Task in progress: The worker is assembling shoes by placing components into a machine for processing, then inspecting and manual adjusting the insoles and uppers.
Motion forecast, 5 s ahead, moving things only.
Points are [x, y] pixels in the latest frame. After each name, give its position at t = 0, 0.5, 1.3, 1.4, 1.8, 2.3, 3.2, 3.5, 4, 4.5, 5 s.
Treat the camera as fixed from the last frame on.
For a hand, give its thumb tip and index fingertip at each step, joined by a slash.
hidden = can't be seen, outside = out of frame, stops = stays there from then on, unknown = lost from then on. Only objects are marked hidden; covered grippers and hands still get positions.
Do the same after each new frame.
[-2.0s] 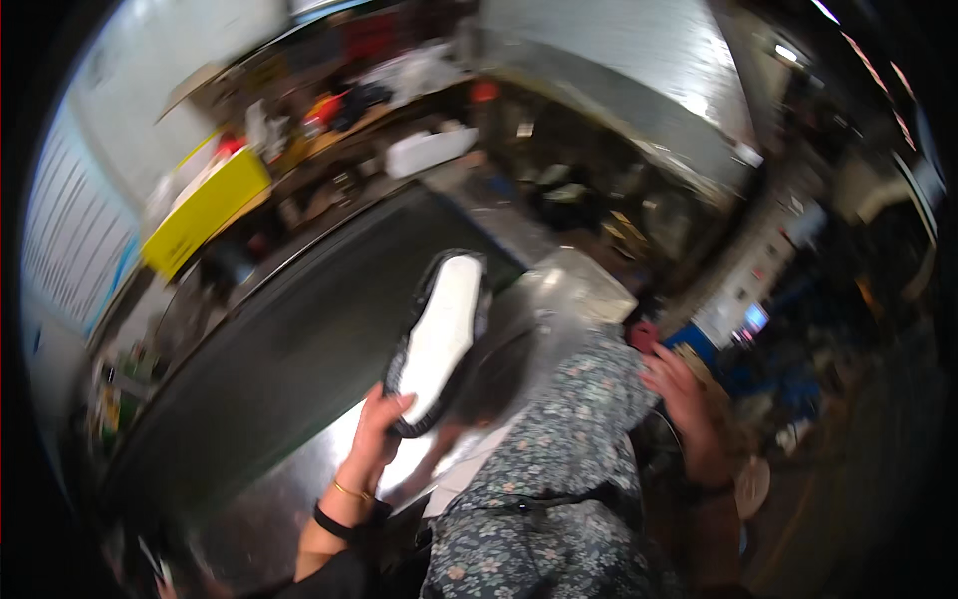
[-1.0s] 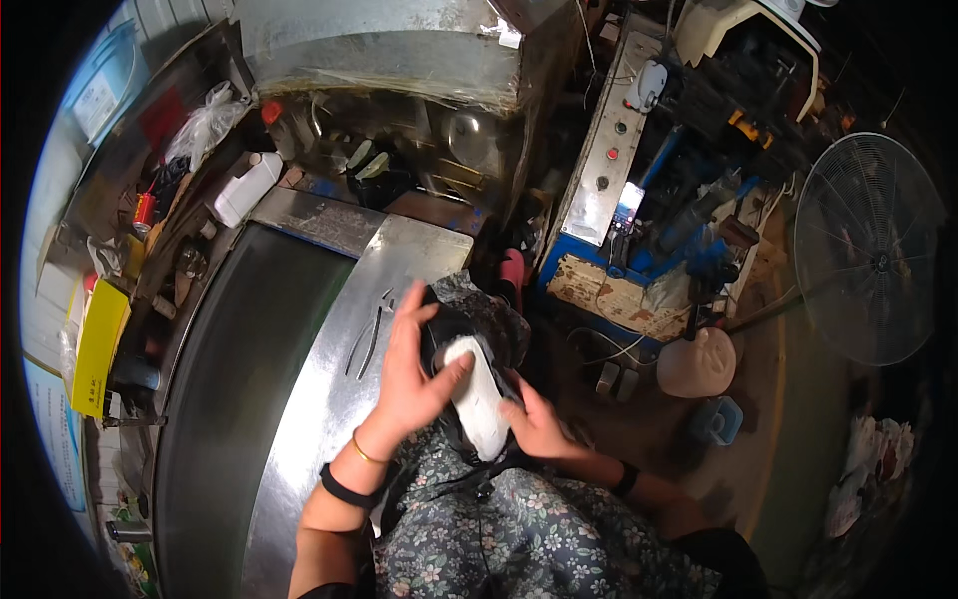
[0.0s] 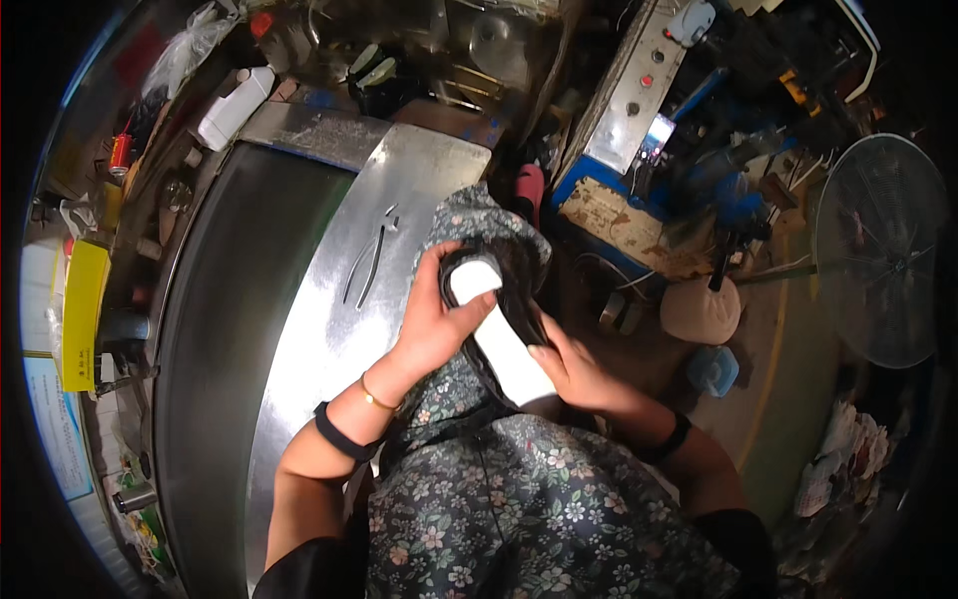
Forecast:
black shoe with white insole: [498, 329] [443, 340] [463, 346] [465, 346] [463, 329] [469, 344] [493, 156] [438, 101] [429, 99] stops
left hand: [486, 294]/[460, 243] [425, 301]/[406, 285] [421, 234]/[469, 232] [454, 253]/[472, 240] [468, 262]/[477, 230] [521, 337]/[492, 232] [420, 248]/[409, 226] [421, 251]/[411, 227] [420, 247]/[409, 223] [418, 242]/[407, 221] [406, 247]/[401, 224]
right hand: [529, 346]/[523, 305] [460, 360]/[494, 297] [517, 302]/[506, 266] [518, 249]/[494, 230] [479, 246]/[458, 238] [522, 311]/[495, 233] [556, 167]/[541, 157] [422, 120]/[456, 99] [623, 213]/[622, 206] [696, 262]/[709, 274] [696, 258]/[697, 266]

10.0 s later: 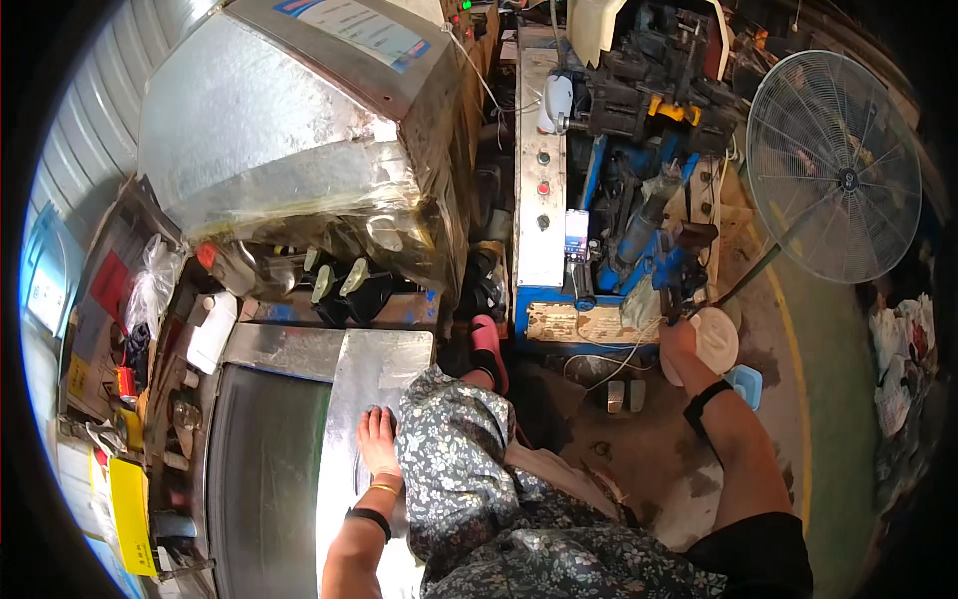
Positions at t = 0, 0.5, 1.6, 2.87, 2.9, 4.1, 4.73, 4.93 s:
black shoe with white insole: hidden hidden outside [470, 489] [470, 486] [470, 486] [458, 485] [462, 484]
left hand: [397, 427]/[384, 411] [398, 428]/[386, 408] outside [460, 475]/[423, 433] [458, 472]/[422, 430] [409, 452]/[408, 416] [443, 497]/[417, 478] [407, 482]/[425, 455]
right hand: [661, 320]/[671, 325] [665, 321]/[676, 326] [628, 319]/[632, 303] [464, 477]/[455, 429] [475, 482]/[467, 434] [492, 492]/[484, 450] [460, 502]/[477, 446] [471, 503]/[481, 441]

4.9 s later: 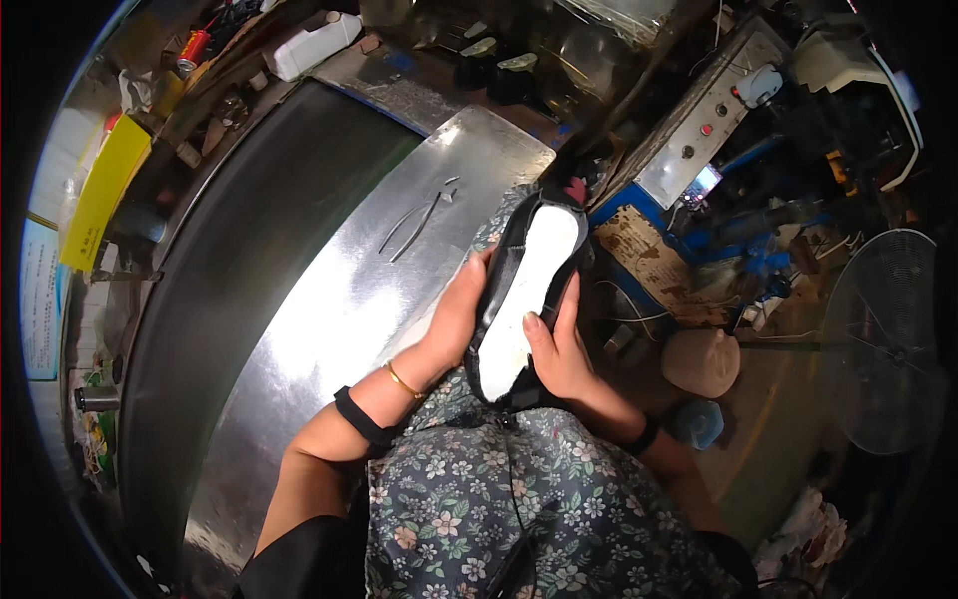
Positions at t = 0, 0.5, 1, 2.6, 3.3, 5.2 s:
black shoe with white insole: [527, 297] [535, 313] [527, 312] [386, 323] [360, 155] [422, 54]
left hand: [482, 256]/[503, 247] [567, 258]/[573, 226] [552, 257]/[555, 220] [314, 240]/[356, 211] [305, 135]/[313, 136] [103, 308]/[88, 328]
right hand: [526, 320]/[570, 268] [585, 240]/[560, 212] [560, 259]/[552, 218] [464, 388]/[434, 315] [464, 295]/[459, 282] [714, 319]/[725, 298]

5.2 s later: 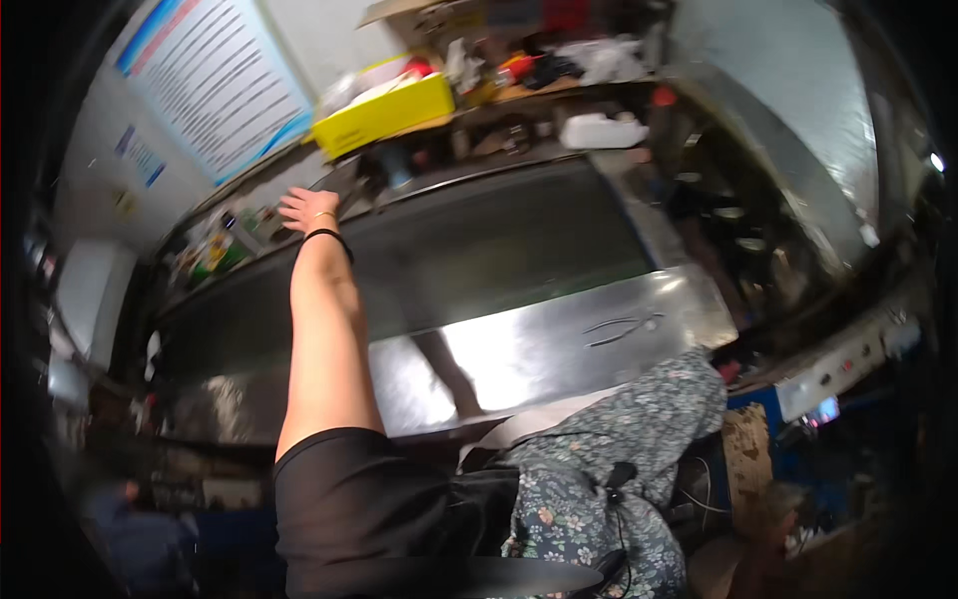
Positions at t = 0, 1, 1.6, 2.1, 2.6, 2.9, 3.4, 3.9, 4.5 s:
left hand: [341, 185]/[313, 184] [609, 570]/[632, 578] [595, 564]/outside [589, 568]/[644, 547] [749, 549]/[744, 483] [759, 522]/[748, 475] [691, 525]/[695, 481] [654, 527]/[665, 467] [571, 457]/[590, 470]
right hand: [771, 529]/[788, 519] [687, 439]/[691, 415] [644, 467]/[643, 453] [639, 454]/[638, 447] [742, 592]/[743, 577] outside/[739, 594] outside/[725, 579] outside/[728, 569] [664, 548]/[637, 512]

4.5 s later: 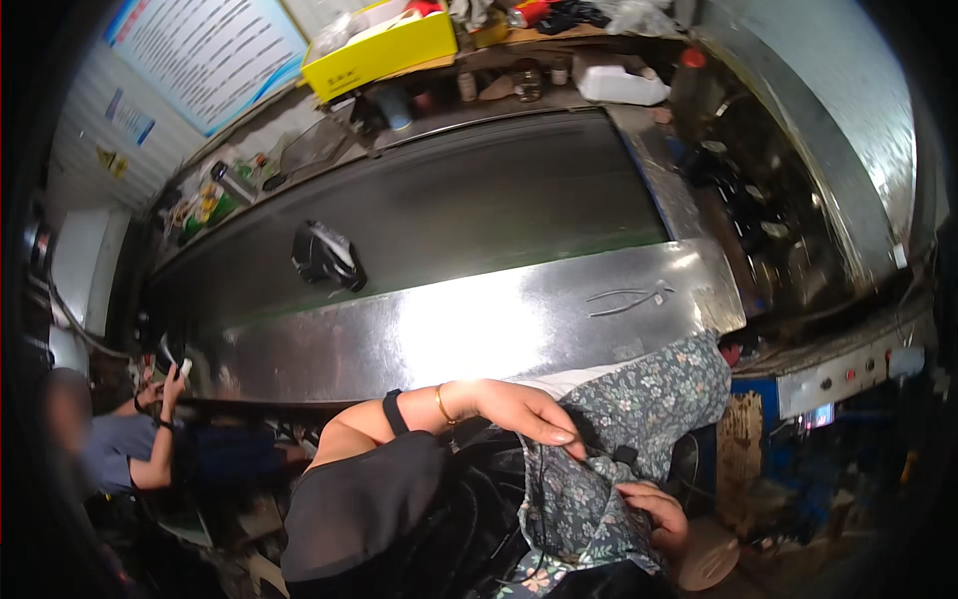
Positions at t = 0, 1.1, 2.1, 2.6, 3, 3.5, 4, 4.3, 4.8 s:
black shoe with white insole: [326, 255] [567, 286] [697, 429] [689, 429] [692, 433] [671, 409] [666, 417] [672, 422] [689, 413]
left hand: [561, 444]/[580, 455] [510, 331]/[515, 274] [704, 390]/[726, 353] [694, 396]/[712, 359] [694, 393]/[714, 354] [682, 352]/[660, 350] [635, 383]/[647, 358] [702, 359]/[709, 354] [695, 390]/[716, 357]
right hand: [654, 542]/[627, 501] [718, 348]/[729, 313] [673, 442]/[691, 425] [680, 425]/[692, 413] [666, 454]/[692, 436] [643, 404]/[689, 398] [645, 428]/[694, 410] [705, 419]/[713, 390] [717, 391]/[715, 360]

